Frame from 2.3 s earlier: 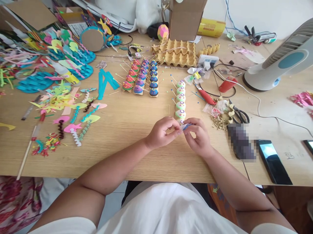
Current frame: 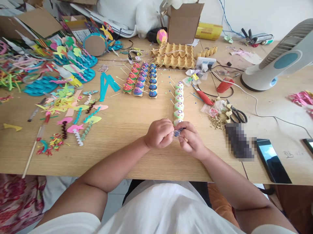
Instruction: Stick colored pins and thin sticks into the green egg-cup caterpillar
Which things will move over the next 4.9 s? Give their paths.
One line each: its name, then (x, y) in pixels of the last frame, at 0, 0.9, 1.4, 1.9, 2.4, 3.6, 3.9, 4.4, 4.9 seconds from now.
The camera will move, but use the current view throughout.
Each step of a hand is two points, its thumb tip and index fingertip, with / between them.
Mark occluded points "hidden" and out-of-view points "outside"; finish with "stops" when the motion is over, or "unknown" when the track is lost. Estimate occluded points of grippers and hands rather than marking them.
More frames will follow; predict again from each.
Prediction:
small clear bag of blue beads: (178, 133) (184, 125) (184, 126) (184, 127) (184, 128) (183, 128) (183, 127) (188, 121) (209, 113)
left hand: (173, 132)/(171, 137) (177, 130)/(179, 126) (177, 130)/(178, 127) (178, 126)/(178, 122) (179, 127)/(178, 126) (179, 127)/(178, 126) (178, 126)/(178, 126) (174, 119)/(174, 116) (177, 123)/(179, 118)
right hand: (179, 137)/(180, 141) (179, 132)/(182, 119) (180, 130)/(181, 123) (181, 130)/(183, 125) (181, 129)/(183, 126) (182, 128)/(185, 125) (182, 128)/(185, 125) (186, 123)/(186, 115) (201, 111)/(202, 112)

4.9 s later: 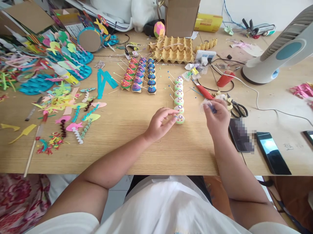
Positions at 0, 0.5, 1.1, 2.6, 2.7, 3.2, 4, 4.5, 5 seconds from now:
small clear bag of blue beads: (209, 107) (205, 111) stops
thin wooden toothpick: hidden hidden hidden (176, 110) (176, 109) (182, 112) (183, 114) (191, 113) (199, 112)
tiny blue bead: (179, 112) (177, 112) (171, 112) hidden hidden hidden hidden hidden hidden
left hand: (177, 118)/(179, 113) (176, 115)/(176, 113) (171, 108)/(174, 113) (165, 111)/(165, 112) (168, 111)/(169, 109) (175, 115)/(173, 113) (178, 117)/(175, 116) (179, 119)/(173, 117) (167, 115)/(168, 111)
right hand: (202, 105)/(202, 107) (200, 107)/(201, 101) (178, 113)/(177, 109) (182, 110)/(181, 112) (182, 110)/(181, 111) (186, 109)/(184, 110) (183, 109)/(181, 112) (178, 116)/(177, 118) (201, 98)/(193, 106)

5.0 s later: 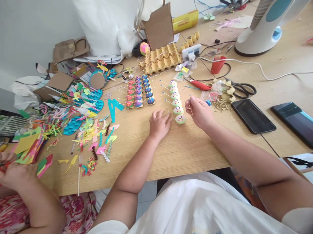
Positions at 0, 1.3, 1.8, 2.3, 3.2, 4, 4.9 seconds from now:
thin wooden toothpick: (190, 109) hidden (175, 118) (173, 119) (172, 114) (174, 117) hidden
tiny blue bead: hidden hidden hidden hidden hidden (175, 117) (175, 126)
left hand: (170, 118)/(170, 115) (177, 121)/(176, 117) (174, 119)/(174, 117) (170, 118)/(171, 117) (167, 114)/(167, 114) (173, 118)/(174, 117) (179, 126)/(176, 126)
right hand: (190, 95)/(188, 104) (175, 116)/(181, 124) (174, 118)/(177, 122) (172, 119)/(176, 120) (175, 123)/(178, 127) (177, 115)/(176, 120) (175, 121)/(174, 128)

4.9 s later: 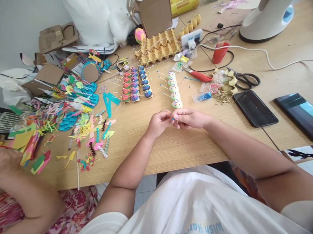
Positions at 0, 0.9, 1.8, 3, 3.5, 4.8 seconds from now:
tiny blue bead: (173, 120) hidden (165, 108) hidden (168, 109) hidden
left hand: (177, 120)/(175, 121) (163, 106)/(161, 107) (163, 107)/(166, 108) (166, 108)/(166, 108) (168, 111)/(168, 107) (165, 108)/(168, 110)
right hand: (173, 115)/(173, 122) (179, 103)/(176, 104) (172, 107)/(176, 112) stops

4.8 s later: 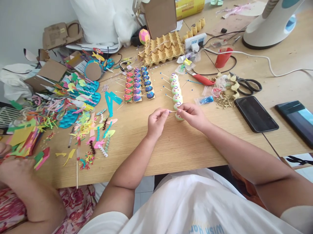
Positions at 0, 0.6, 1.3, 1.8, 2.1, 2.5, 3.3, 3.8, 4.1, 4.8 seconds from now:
thin wooden toothpick: (173, 112) (173, 112) (181, 99) (182, 101) (182, 101) (182, 101) (182, 101) (180, 101) stops
left hand: (168, 110)/(171, 112) (170, 110)/(170, 114) (177, 98)/(177, 102) (175, 101)/(178, 102) (179, 104)/(179, 100) (180, 104)/(180, 102) (179, 104)/(179, 101) (174, 101)/(179, 100) (178, 103)/(179, 101) (169, 98)/(173, 103)
right hand: (175, 110)/(180, 116) (174, 111)/(181, 118) (180, 96)/(182, 103) (182, 97)/(184, 104) (182, 97)/(184, 104) (182, 97)/(184, 104) (181, 97)/(184, 104) (182, 96)/(184, 104) (181, 98)/(184, 105) (182, 96)/(187, 105)

